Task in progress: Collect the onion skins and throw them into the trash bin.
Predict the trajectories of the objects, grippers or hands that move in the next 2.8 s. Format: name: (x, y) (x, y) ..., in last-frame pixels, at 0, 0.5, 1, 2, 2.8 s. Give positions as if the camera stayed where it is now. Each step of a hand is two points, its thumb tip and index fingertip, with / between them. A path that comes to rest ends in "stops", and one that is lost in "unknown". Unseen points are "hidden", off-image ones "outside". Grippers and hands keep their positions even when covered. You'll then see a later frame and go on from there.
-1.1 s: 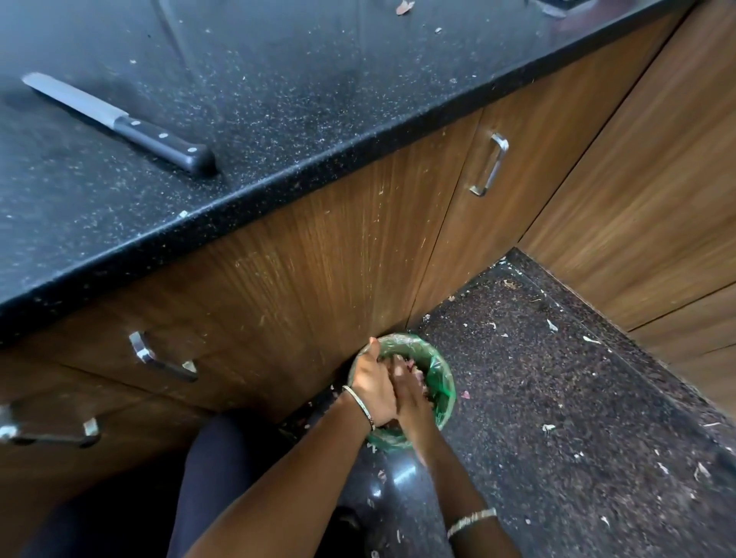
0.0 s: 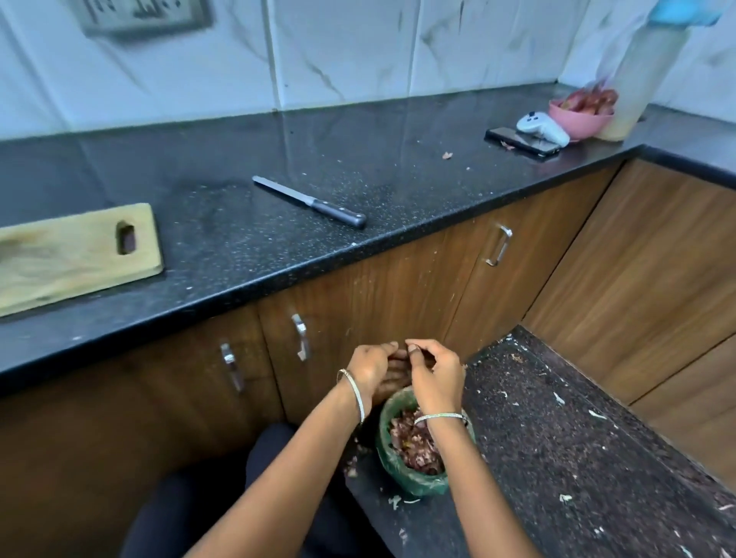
left hand: (393, 348)/(406, 359) (249, 339)/(268, 345) outside outside outside
right hand: (415, 350)/(404, 344) (269, 339)/(252, 338) (47, 270)/(39, 267) outside outside

